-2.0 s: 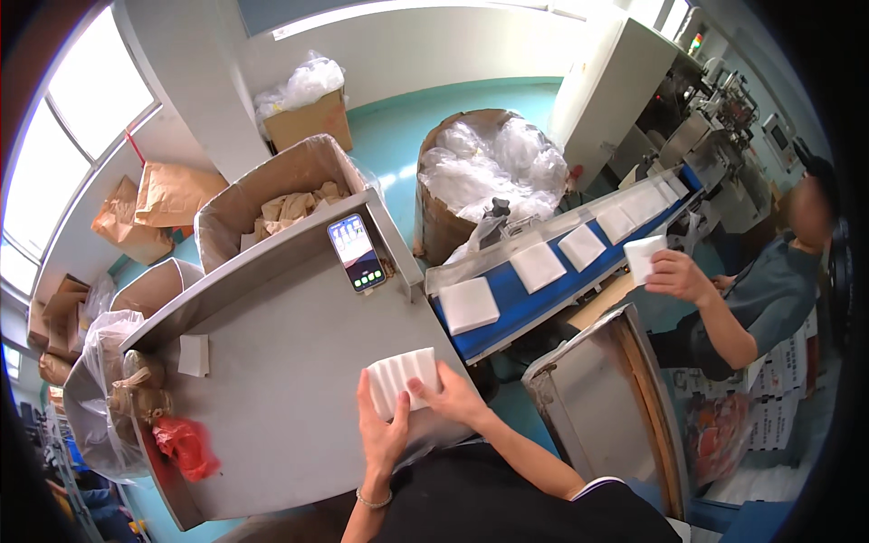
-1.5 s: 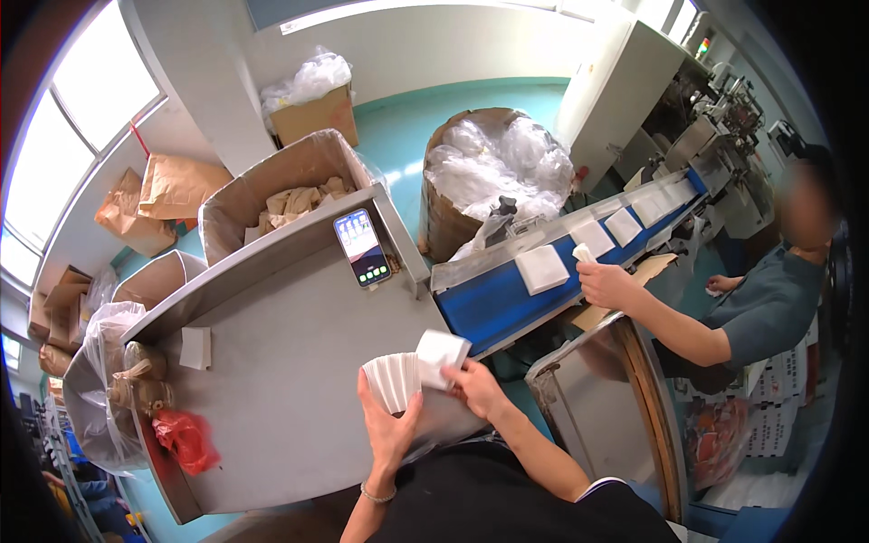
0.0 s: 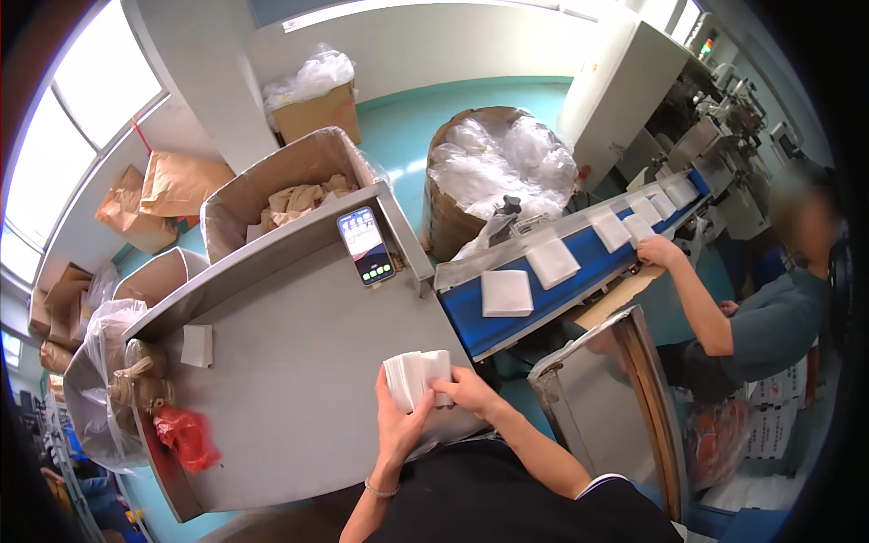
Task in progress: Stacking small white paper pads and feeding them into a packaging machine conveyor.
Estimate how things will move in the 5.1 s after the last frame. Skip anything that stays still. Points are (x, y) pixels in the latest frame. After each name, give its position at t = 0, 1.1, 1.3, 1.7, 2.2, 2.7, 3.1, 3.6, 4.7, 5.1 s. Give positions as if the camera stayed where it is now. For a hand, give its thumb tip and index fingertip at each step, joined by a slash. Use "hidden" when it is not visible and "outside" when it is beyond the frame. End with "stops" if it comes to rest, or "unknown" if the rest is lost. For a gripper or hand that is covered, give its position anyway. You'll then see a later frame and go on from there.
long row of white paper pads: hidden hidden outside outside outside outside outside outside (648, 491) (395, 431)
tape-wrapped cylindrical weight: hidden hidden outside outside outside outside (637, 525) (661, 494) stops
tape-wrapped cylindrical weight: hidden hidden (626, 520) (626, 520) (628, 518) (660, 519) stops
white paper pad: hidden (452, 321) (459, 311) (472, 301) hidden hidden hidden hidden hidden hidden
left hand: (426, 388)/(391, 365) (436, 400)/(415, 376) (438, 411)/(418, 384) (456, 314)/(437, 301) (580, 457)/(589, 436) (637, 520)/(652, 497) (611, 533)/(636, 504) (636, 534)/(636, 521) (569, 412)/(559, 384) (322, 452)/(308, 437)
right hand: (430, 373)/(429, 373) (468, 341)/(462, 342) (478, 370)/(473, 372) (466, 458)/(466, 453) (631, 527)/(637, 524) (654, 526)/(662, 525) outside outside (624, 503)/(644, 488) (451, 410)/(475, 373)

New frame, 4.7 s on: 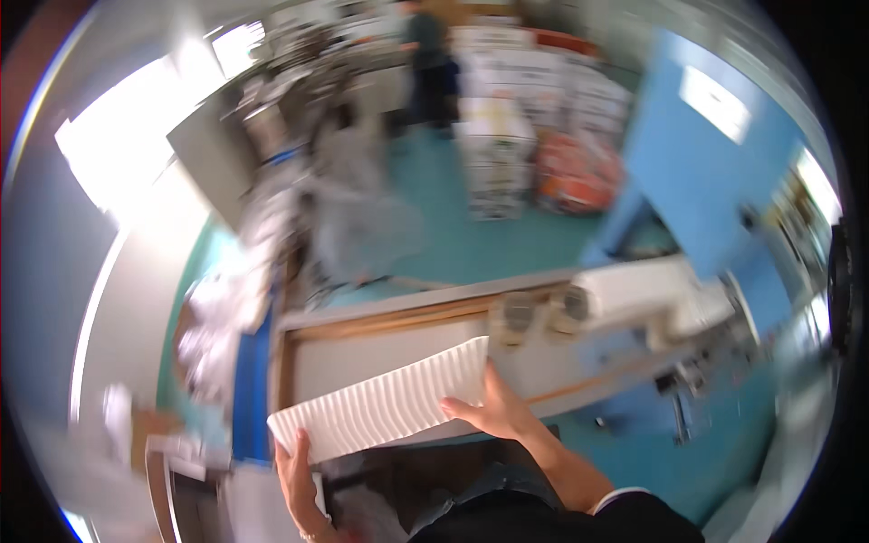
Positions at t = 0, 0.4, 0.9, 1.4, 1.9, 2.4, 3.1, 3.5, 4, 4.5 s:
long row of white paper pads: (383, 403) (281, 541) (263, 510) (263, 511) (263, 511) (264, 512) (277, 502) (264, 510) outside outside
tape-wrapped cylindrical weight: (511, 316) (511, 316) (511, 316) (534, 344) (669, 326) (651, 340) hidden hidden hidden hidden
left hand: (300, 432)/(294, 421) outside outside (325, 486)/(328, 476) (354, 485)/(361, 474) (306, 542)/(317, 525) (216, 481)/(201, 475) (236, 463)/(221, 465) outside outside
right hand: (446, 403)/(466, 359) (300, 498)/(293, 464) (266, 461)/(256, 448) (516, 341)/(526, 314) (654, 336)/(678, 318) (333, 527)/(343, 498) (339, 522)/(345, 526) (337, 508)/(344, 505) (272, 493)/(268, 466) (269, 461)/(278, 463)

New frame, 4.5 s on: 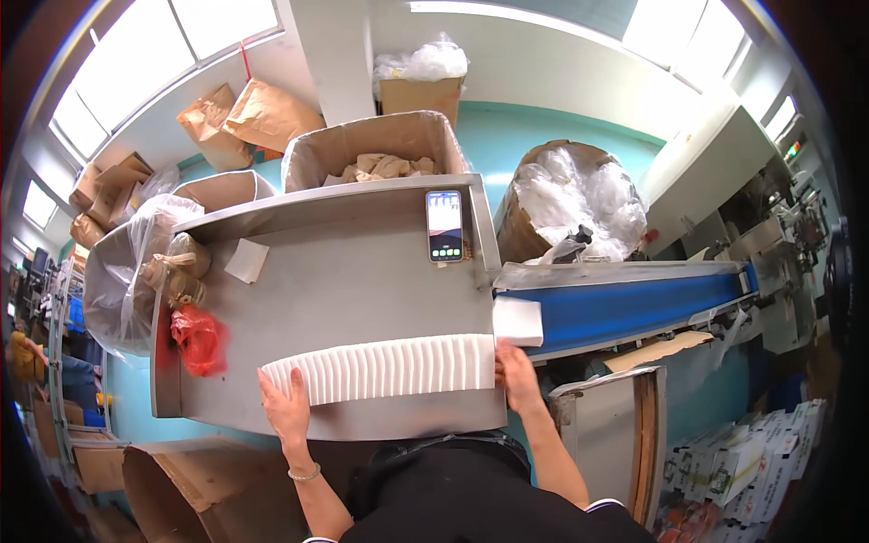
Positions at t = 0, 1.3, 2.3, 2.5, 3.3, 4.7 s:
long row of white paper pads: (380, 369) (388, 363) (387, 360) (385, 360) (393, 357) (405, 352)
left hand: (293, 372)/(260, 371) (318, 364)/(274, 352) (327, 362)/(283, 349) (327, 361)/(283, 349) (336, 360)/(292, 344) (357, 356)/(310, 336)
right hand: (497, 344)/(489, 344) (490, 358)/(479, 359) (474, 344)/(471, 345) (485, 354)/(477, 357) (485, 347)/(478, 346) (479, 344)/(475, 343)

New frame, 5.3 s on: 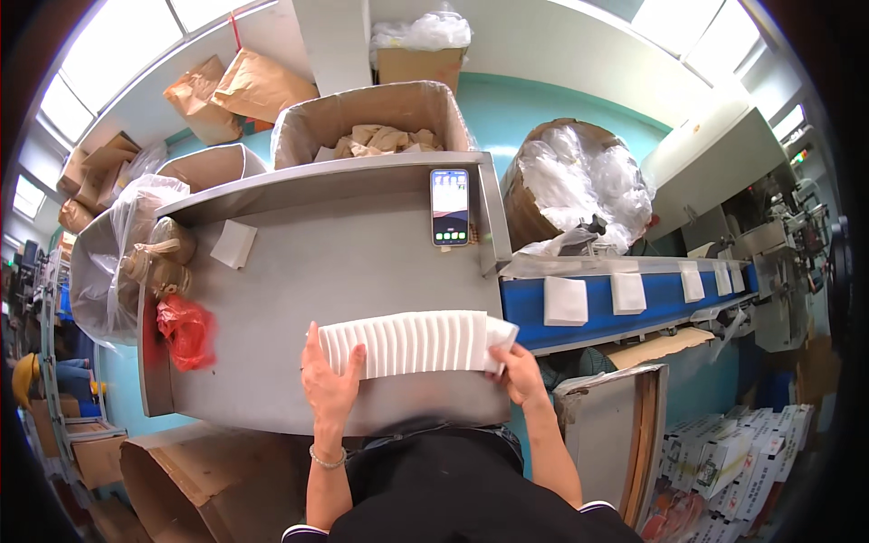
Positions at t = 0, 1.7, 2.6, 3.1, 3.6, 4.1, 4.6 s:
long row of white paper pads: (403, 342) (415, 339) (422, 338) (420, 341) (423, 342) (433, 341) (434, 342)
left hand: (359, 347)/(310, 325) (387, 351)/(335, 320) (392, 351)/(339, 318) (402, 353)/(351, 318) (409, 356)/(356, 318) (418, 359)/(362, 319) (426, 362)/(368, 318)
right hand: (498, 340)/(492, 336) (477, 327)/(468, 326) (484, 343)/(471, 345) (470, 325)/(469, 322) (474, 329)/(475, 324) (494, 328)/(487, 326) (494, 326)/(488, 324)

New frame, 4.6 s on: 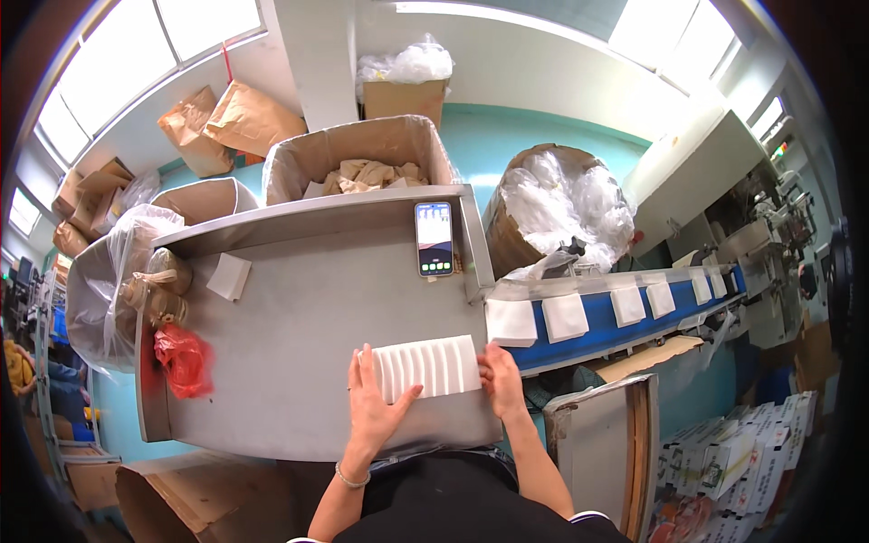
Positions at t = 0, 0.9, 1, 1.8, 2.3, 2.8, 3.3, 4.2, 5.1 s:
white paper pad: hidden (469, 372) (479, 356) hidden hidden hidden hidden hidden hidden
left hand: (418, 387)/(361, 347) (411, 382)/(358, 346) (395, 376)/(352, 345) (418, 380)/(365, 343) (414, 376)/(359, 341) (427, 376)/(370, 341) (430, 380)/(386, 336) (436, 381)/(387, 343) (439, 386)/(389, 343)
right hand: (482, 350)/(477, 349) (466, 363)/(456, 363) (476, 361)/(468, 358) (455, 354)/(452, 353) (455, 370)/(445, 370) (442, 355)/(441, 350) (472, 351)/(467, 348) (441, 356)/(435, 353) (445, 370)/(431, 370)

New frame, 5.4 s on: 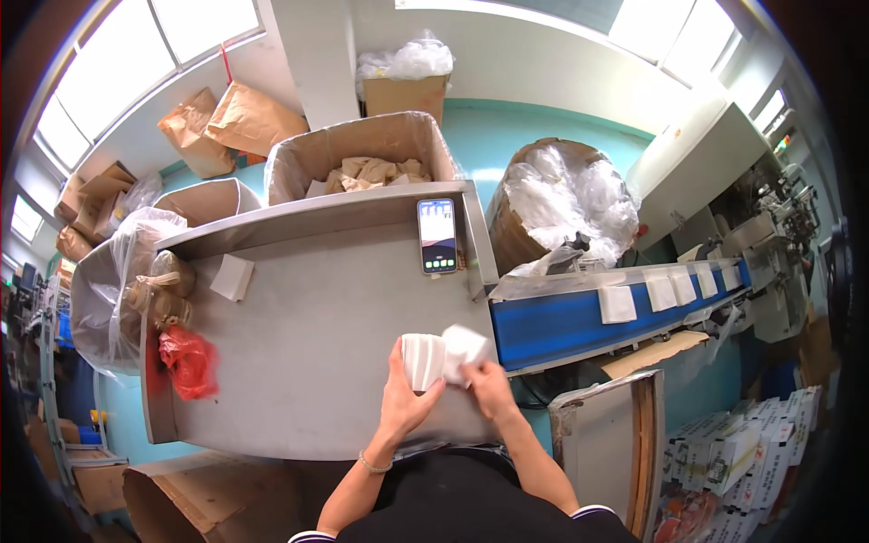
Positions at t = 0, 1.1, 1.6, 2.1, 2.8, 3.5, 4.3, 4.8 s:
long row of white paper pads: (422, 361) (447, 368) (449, 372) hidden hidden hidden hidden hidden
white paper pad: hidden hidden hidden hidden hidden outside outside (606, 493)
left hand: (446, 382)/(399, 340) (456, 385)/(434, 354) (459, 398)/(447, 364) (465, 394)/(462, 374) outside outside outside (601, 492)/(605, 481)
right hand: (458, 368)/(451, 366) (462, 359)/(451, 357) (461, 363)/(459, 368) (471, 410)/(468, 408) outside outside outside outside

